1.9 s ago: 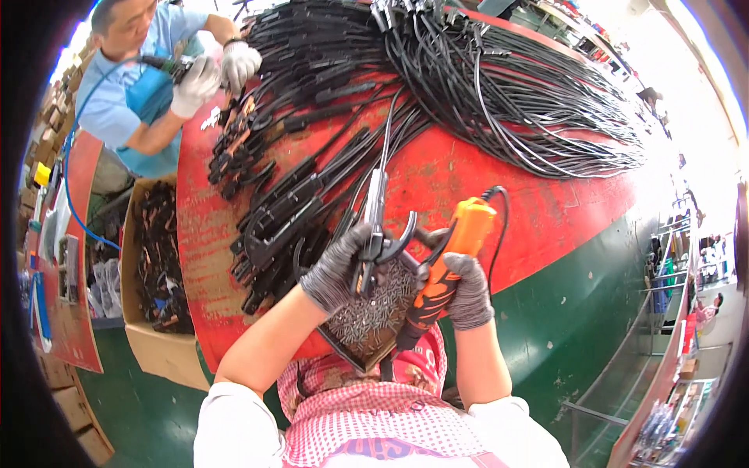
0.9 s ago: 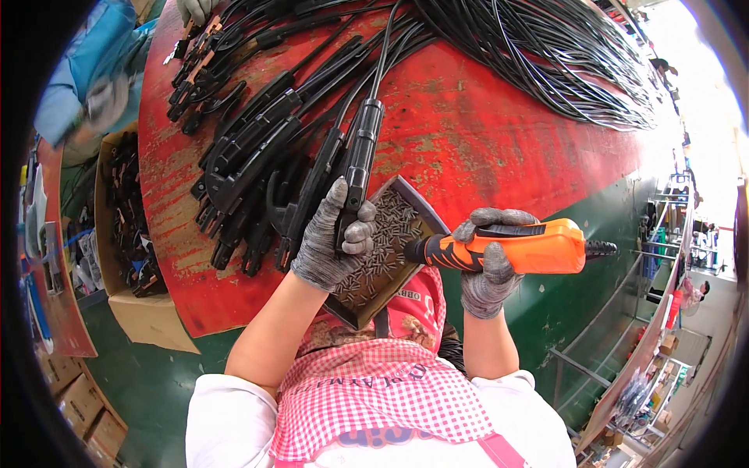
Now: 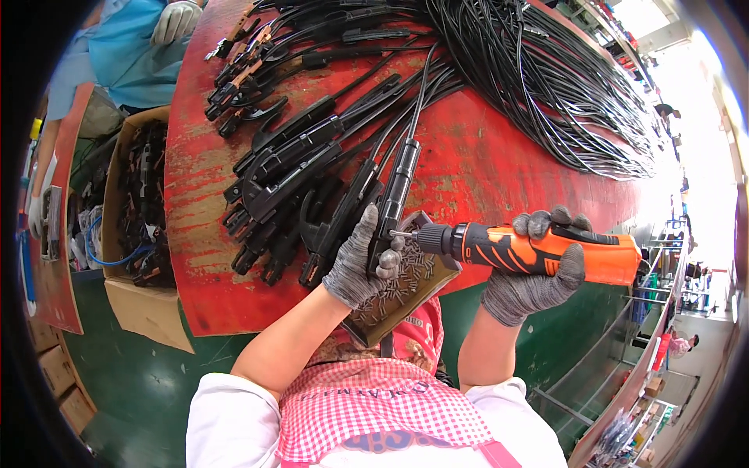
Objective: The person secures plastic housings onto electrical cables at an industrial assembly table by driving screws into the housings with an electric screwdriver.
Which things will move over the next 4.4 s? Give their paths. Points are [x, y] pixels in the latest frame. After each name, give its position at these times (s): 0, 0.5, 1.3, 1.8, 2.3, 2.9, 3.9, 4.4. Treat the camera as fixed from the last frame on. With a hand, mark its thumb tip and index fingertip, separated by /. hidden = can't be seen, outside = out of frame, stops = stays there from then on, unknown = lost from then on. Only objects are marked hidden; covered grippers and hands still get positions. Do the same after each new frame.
orange electric screwdriver: [532, 250] [534, 237] [566, 274] [543, 282] [499, 260] [497, 237] [520, 286] [513, 278]
black electrode holder with cable: [392, 206] [396, 208] [345, 185] [336, 181] stops
black electrode holder with cable: [260, 88] [260, 88] [260, 88] [245, 98] [360, 142] [422, 211] [373, 193] [387, 202]
left hand: [365, 205]/[396, 234] [378, 212]/[399, 226] [353, 201]/[345, 171] [246, 131]/[232, 116] [352, 188]/[353, 167] [427, 97]/[436, 114] [362, 196]/[394, 206] [375, 205]/[396, 218]
right hand: [578, 254]/[584, 215] [561, 232]/[566, 185] [593, 285]/[604, 238] [561, 284]/[571, 243] [510, 256]/[496, 221] [516, 224]/[492, 204] [522, 286]/[540, 253] [508, 276]/[525, 245]

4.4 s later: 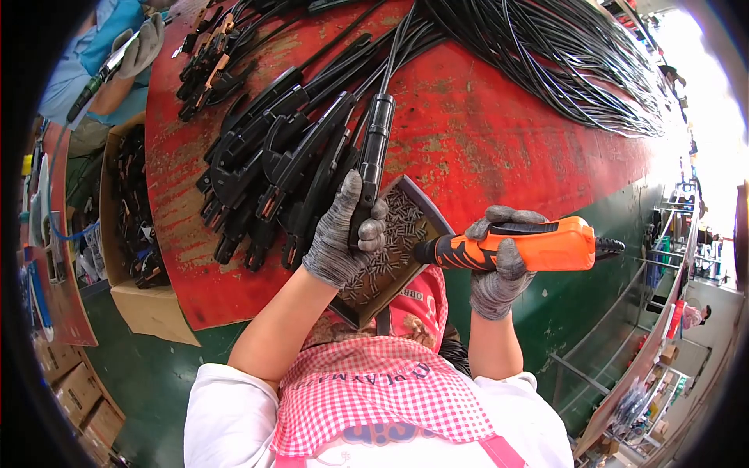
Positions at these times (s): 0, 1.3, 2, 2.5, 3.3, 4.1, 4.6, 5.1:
orange electric screwdriver: [510, 248] [533, 203] [499, 128] [581, 214] [559, 238] [535, 195] [456, 34] [470, 113]
black electrode holder with cable: [370, 170] [372, 171] [375, 173] [373, 156] [288, 138] stops
black plastic handle sleeve: [339, 61] [339, 61] [339, 61] [339, 61] [323, 55] [86, 262] [57, 260] [41, 258]
left hand: [349, 175]/[375, 187] [348, 174]/[378, 199] [358, 177]/[376, 196] [364, 160]/[366, 179] [336, 63]/[330, 63] [74, 257]/[78, 255] [89, 305]/[90, 301] [88, 229]/[93, 229]
right hand: [504, 245]/[523, 208] [567, 199]/[574, 149] [453, 150]/[465, 80] [619, 228]/[627, 167] [578, 234]/[575, 206] [572, 191]/[556, 158] [454, 143]/[408, 111] [477, 184]/[439, 134]

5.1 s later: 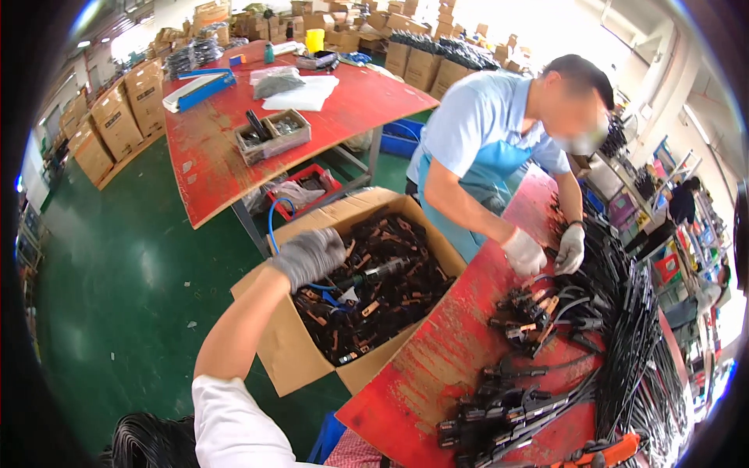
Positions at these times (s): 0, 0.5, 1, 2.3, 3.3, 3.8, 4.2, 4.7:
orange electric screwdriver: [599, 454] outside outside outside outside outside outside outside
black electrode holder with cable: [512, 330] [512, 330] hidden [486, 311] [477, 311] [568, 386] [543, 465] [519, 451]
left hand: [346, 243]/[341, 244] outside [560, 407]/[551, 394] [488, 321]/[486, 293] [487, 330]/[478, 309] [582, 404]/[577, 402] [554, 467]/[543, 462] [573, 363]/[578, 372]
right hand: outside/[587, 455] outside outside outside outside outside outside outside

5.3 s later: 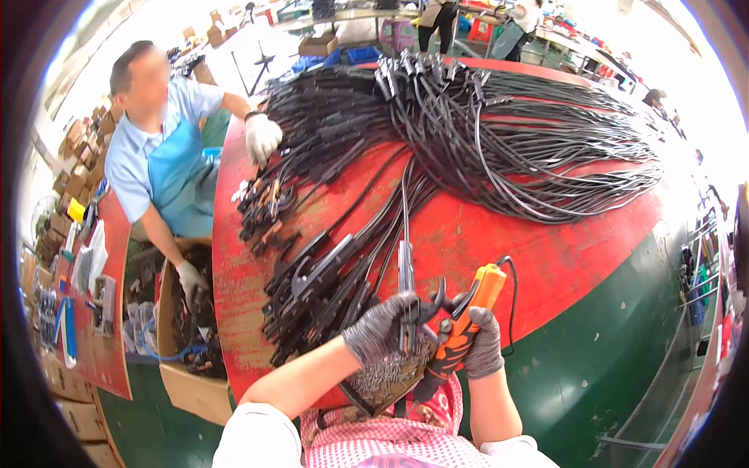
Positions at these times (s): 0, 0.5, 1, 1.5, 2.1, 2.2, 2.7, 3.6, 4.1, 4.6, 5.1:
orange electric screwdriver: [465, 325] [491, 359] [478, 353] [479, 350] [485, 340] [474, 337] [475, 341] [475, 317] [469, 311] [462, 308] [418, 284]
black electrode holder with cable: [407, 302] [362, 296] [380, 304] [383, 305] stops
left hand: [410, 292]/[423, 305] [350, 297]/[379, 297] [369, 308]/[381, 319] [369, 309]/[385, 318] [366, 307]/[384, 317] [367, 306]/[386, 316] [368, 308]/[386, 315] [368, 306]/[388, 323] [371, 307]/[391, 318] stops
right hand: [480, 309]/[463, 300] [491, 356]/[510, 329] [467, 351]/[488, 323] [467, 348]/[489, 322] [485, 339]/[502, 306] [465, 333]/[483, 305] [463, 336]/[476, 314] [498, 308]/[504, 275] [491, 299]/[495, 271] [473, 296]/[481, 267] [394, 300]/[407, 257]

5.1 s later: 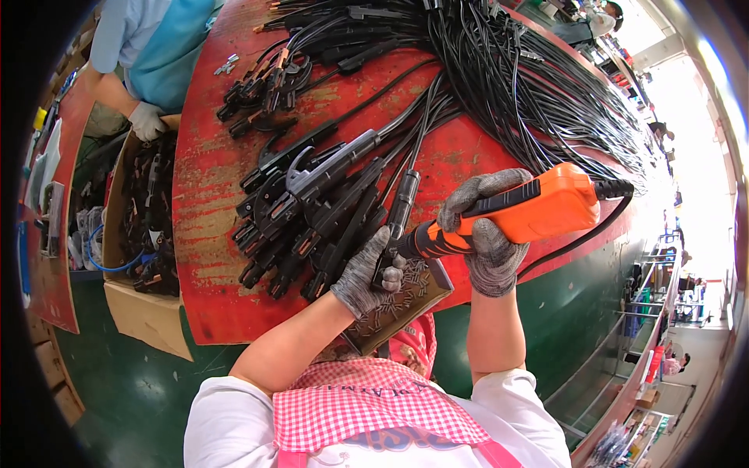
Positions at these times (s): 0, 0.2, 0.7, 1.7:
orange electric screwdriver: [503, 214] [500, 209] [554, 267] [542, 299]
black electrode holder with cable: [396, 228] [396, 227] [401, 211] [348, 238]
left hand: [383, 227]/[395, 244] [385, 227]/[396, 241] [398, 205]/[396, 225] [261, 113]/[242, 111]
right hand: [473, 227]/[489, 178] [472, 228]/[479, 184] [586, 270]/[589, 235] [555, 295]/[557, 274]

